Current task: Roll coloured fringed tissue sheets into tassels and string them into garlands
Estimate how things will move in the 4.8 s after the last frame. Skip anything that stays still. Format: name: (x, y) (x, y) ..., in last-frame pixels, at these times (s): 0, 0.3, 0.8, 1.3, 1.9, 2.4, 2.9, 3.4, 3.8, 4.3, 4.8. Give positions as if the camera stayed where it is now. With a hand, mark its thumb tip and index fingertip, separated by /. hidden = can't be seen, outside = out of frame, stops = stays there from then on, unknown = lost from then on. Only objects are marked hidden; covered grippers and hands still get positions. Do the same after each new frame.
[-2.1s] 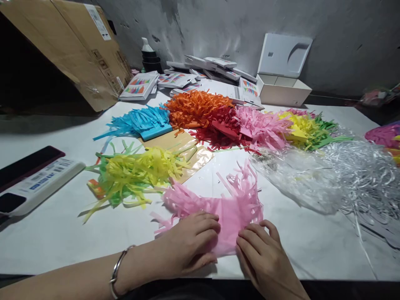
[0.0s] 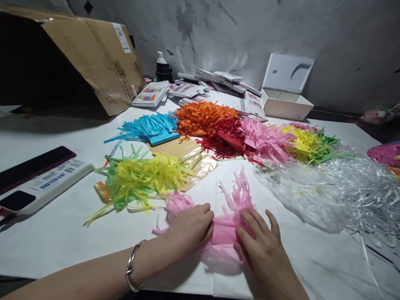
pink fringed tissue sheet: (224, 229) (226, 230) (225, 230) (222, 232) (224, 232) (227, 212) (200, 114) (200, 205) (213, 229) (237, 249) (229, 262)
pink fringed tissue sheet: hidden hidden hidden hidden hidden hidden (225, 195) (225, 186) stops
left hand: (209, 221)/(207, 229) (208, 221)/(206, 229) (214, 226)/(217, 224) (208, 231)/(211, 235) (213, 235)/(218, 237) (224, 202)/(227, 208) (182, 122)/(188, 118) (216, 224)/(217, 230) (224, 259)/(230, 260) (224, 264)/(230, 266) (214, 265)/(219, 272)
right hand: (237, 240)/(235, 236) (253, 235)/(246, 228) (236, 236)/(228, 238) (236, 244)/(229, 231) (238, 243)/(228, 240) (233, 239)/(225, 217) (242, 198)/(243, 194) (256, 236)/(249, 229) (247, 238)/(231, 224) (318, 259)/(306, 233) (246, 279)/(233, 267)

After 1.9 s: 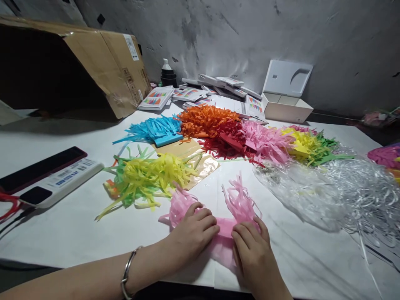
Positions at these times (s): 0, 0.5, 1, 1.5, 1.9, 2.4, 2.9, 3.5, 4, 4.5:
pink fringed tissue sheet: (225, 228) (227, 208) (205, 117) (202, 202) (214, 223) (237, 245) (230, 257) (226, 251) (227, 255) (226, 255)
pink fringed tissue sheet: hidden hidden (226, 194) (226, 183) stops
left hand: (214, 231)/(219, 234) (225, 198)/(227, 204) (190, 123)/(195, 120) (217, 219)/(219, 226) (224, 251)/(231, 253) (225, 259)/(231, 261) (215, 259)/(220, 266) (214, 238)/(214, 244) (222, 253)/(222, 258) (212, 251)/(210, 257)
right hand: (238, 238)/(228, 236) (234, 236)/(226, 215) (243, 197)/(243, 194) (255, 231)/(248, 225) (247, 233)/(232, 219) (316, 256)/(304, 230) (245, 271)/(233, 261) (245, 252)/(237, 251) (238, 258)/(227, 257) (246, 251)/(243, 260)

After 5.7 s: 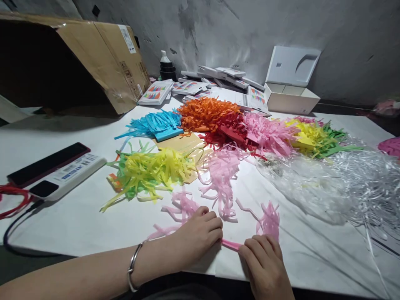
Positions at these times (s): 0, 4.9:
pink fringed tissue sheet: (230, 245) (215, 217)
right hand: (247, 252)/(237, 251) (213, 221)/(210, 234)

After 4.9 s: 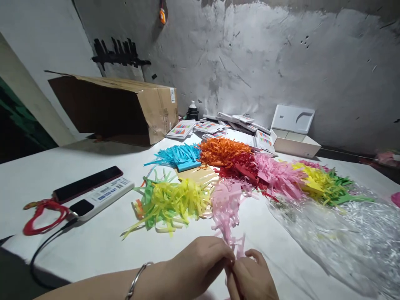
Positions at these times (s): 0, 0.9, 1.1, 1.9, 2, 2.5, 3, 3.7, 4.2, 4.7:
pink fringed tissue sheet: (230, 262) (169, 211) stops
pink fringed tissue sheet: (226, 207) (224, 207) (241, 233) (247, 269) (244, 280) (244, 282) (246, 278) (242, 269) (237, 264) (243, 276)
left hand: (224, 262)/(234, 270) (228, 225)/(246, 221) (237, 249)/(249, 251) outside outside (226, 253)/(225, 236) outside (224, 257)/(223, 263) (209, 235)/(216, 235) (229, 278)/(231, 287)
right hand: (233, 265)/(230, 282) (235, 223)/(228, 223) (255, 274)/(240, 262) outside/(243, 269) outside/(244, 266) outside/(258, 267) outside/(253, 283) (262, 261)/(262, 264) (258, 285)/(243, 276) (261, 286)/(253, 277)

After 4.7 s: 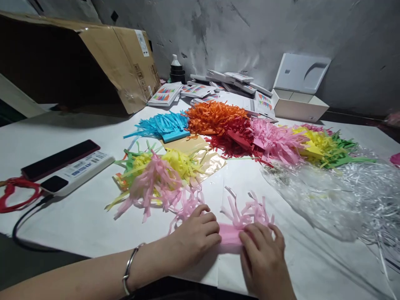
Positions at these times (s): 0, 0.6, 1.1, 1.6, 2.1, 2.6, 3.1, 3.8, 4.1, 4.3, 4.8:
pink fringed tissue sheet: (229, 235) (231, 232) (231, 239) (227, 247) (229, 241) (226, 244) (228, 243) (225, 243) (232, 247) (234, 246) (231, 249)
left hand: (216, 237)/(217, 244) (216, 237)/(225, 243) (219, 243)/(223, 250) (213, 251)/(214, 256) (216, 229)/(210, 237) (220, 237)/(218, 244) (214, 232)/(212, 237) (222, 239)/(217, 246) (225, 239)/(222, 243) (224, 236)/(223, 242) (225, 242)/(221, 249)
right hand: (246, 242)/(238, 236) (245, 241)/(245, 237) (280, 244)/(276, 228) (245, 263)/(238, 256) (250, 236)/(247, 237) (232, 247)/(227, 250) (248, 245)/(243, 249) (231, 245)/(226, 248) (247, 250)/(239, 254) (247, 252)/(243, 255) (244, 251)/(235, 255)

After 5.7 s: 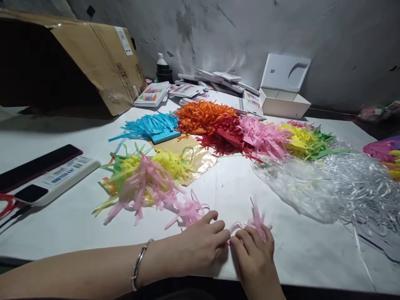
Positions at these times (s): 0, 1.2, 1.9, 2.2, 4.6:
pink fringed tissue sheet: (229, 240) (274, 219) (290, 199) (295, 192) hidden
left hand: (224, 245)/(218, 249) (289, 210)/(274, 213) (297, 176)/(299, 181) (313, 175)/(303, 174) (185, 205)/(179, 212)
right hand: (235, 241)/(229, 241) (286, 214)/(273, 221) unknown

